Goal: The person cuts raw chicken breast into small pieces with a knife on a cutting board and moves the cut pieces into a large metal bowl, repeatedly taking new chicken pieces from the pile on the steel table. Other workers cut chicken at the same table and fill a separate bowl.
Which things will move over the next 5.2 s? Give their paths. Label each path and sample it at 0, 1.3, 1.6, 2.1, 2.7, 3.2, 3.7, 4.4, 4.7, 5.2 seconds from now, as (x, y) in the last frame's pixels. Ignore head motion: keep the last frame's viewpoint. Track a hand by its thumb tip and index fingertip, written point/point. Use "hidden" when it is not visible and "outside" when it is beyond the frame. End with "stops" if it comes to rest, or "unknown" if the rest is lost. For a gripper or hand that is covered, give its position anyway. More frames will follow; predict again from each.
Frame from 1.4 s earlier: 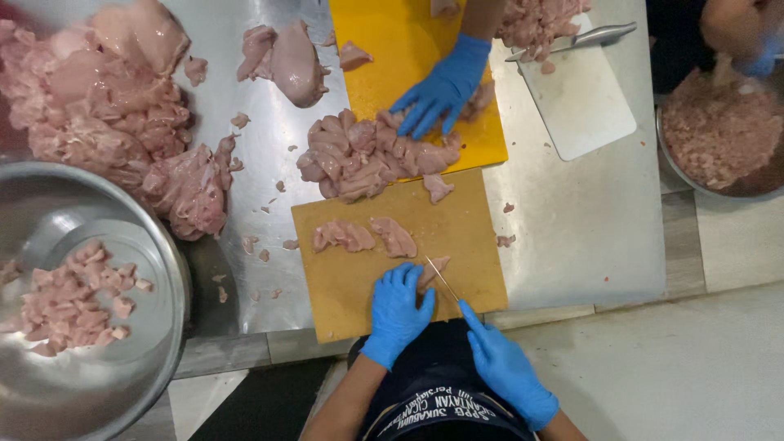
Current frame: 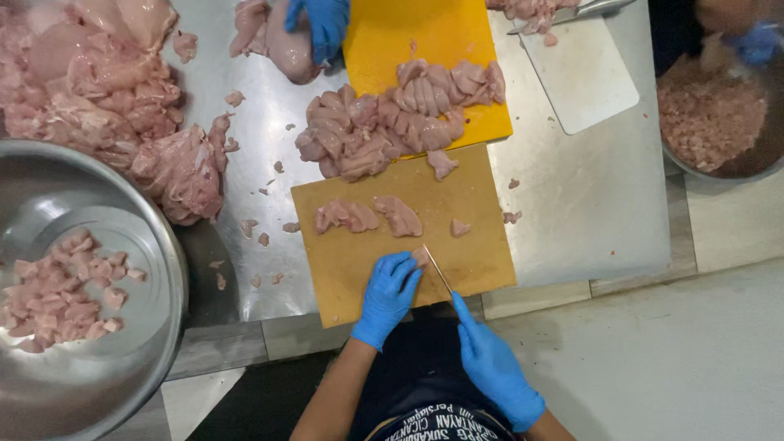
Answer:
blue-handled knife: (450, 289) (413, 293) (414, 291) (420, 289) (431, 296) (474, 294) (478, 293) (507, 292) (465, 284) (450, 280)
small raw chicken strip: (418, 258) (397, 258) (399, 257) (401, 259) (403, 262) (408, 265) (399, 261) (442, 236) (438, 249) (442, 248)
left hand: (418, 274)/(412, 260) (393, 259)/(383, 259) (394, 260)/(387, 261) (398, 263)/(390, 264) (396, 264)/(390, 264) (394, 271)/(397, 253) (375, 266)/(377, 251) (440, 247)/(439, 239) (431, 267)/(424, 240) (436, 255)/(437, 246)
right hand: (461, 330)/(459, 291) (424, 333)/(419, 293) (427, 333)/(420, 293) (439, 333)/(428, 288) (445, 329)/(434, 290) (492, 340)/(486, 299) (487, 330)/(488, 294) (502, 324)/(512, 288) (465, 325)/(470, 286) (451, 321)/(458, 283)

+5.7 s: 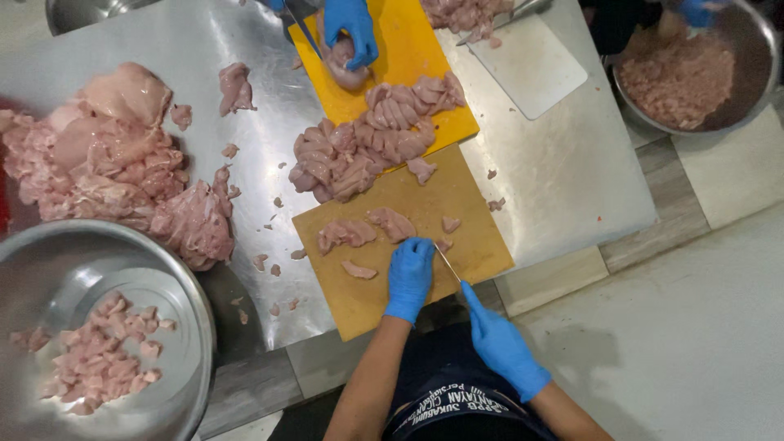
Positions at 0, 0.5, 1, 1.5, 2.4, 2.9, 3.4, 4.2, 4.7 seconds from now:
blue-handled knife: (461, 281) (488, 259) (463, 273) (450, 287) (447, 292) (440, 291) (429, 281) (441, 286) (461, 253)
small raw chicken strip: (441, 246) (455, 235) (455, 235) (455, 235) (455, 235) (455, 235) (455, 235) (455, 235) hidden
thin raw chicken sliver: (359, 269) (359, 269) (395, 261) (425, 261) (426, 258) (439, 233) stops
small raw chicken chunk: (450, 224) (461, 211) stops
left hand: (433, 250)/(429, 245) (430, 246)/(427, 234) (401, 266)/(396, 260) (428, 274)/(422, 259) (423, 269)/(424, 259) (416, 274)/(411, 263) (416, 274)/(416, 265) (399, 223)/(406, 206) (396, 229)/(391, 216)
right hand: (469, 312)/(465, 276) (498, 294)/(495, 261) (478, 308)/(474, 274) (463, 325)/(457, 287) (458, 323)/(451, 289) (453, 331)/(447, 293) (445, 322)/(437, 285) (455, 321)/(447, 285) (471, 286)/(466, 252)

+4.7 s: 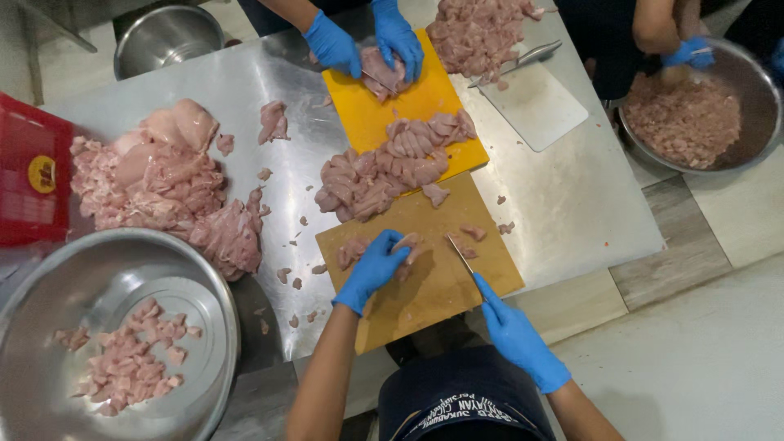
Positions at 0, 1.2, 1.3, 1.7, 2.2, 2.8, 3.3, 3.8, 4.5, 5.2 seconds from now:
blue-handled knife: (473, 273) (440, 299) (439, 294) (441, 293) (449, 288) (423, 288) (424, 289) (420, 287) (419, 291) (463, 288)
thick raw chicken slice: (408, 250) (412, 265) (412, 265) (412, 268) (400, 264) (403, 262) (405, 264) (405, 271) (409, 283) (372, 280)
left hand: (412, 250)/(407, 238) (408, 263)/(402, 255) (408, 263)/(403, 256) (407, 263)/(402, 259) (396, 277)/(385, 280) (400, 270)/(396, 266) (403, 277)/(397, 272) (402, 280)/(399, 275) (408, 289)/(403, 285) (372, 287)/(368, 272)
right hand: (482, 305)/(478, 272) (460, 333)/(448, 297) (458, 328)/(445, 294) (465, 326)/(449, 293) (467, 323)/(456, 286) (439, 323)/(429, 288) (444, 320)/(431, 287) (446, 319)/(430, 286) (440, 327)/(425, 292) (480, 324)/(470, 288)

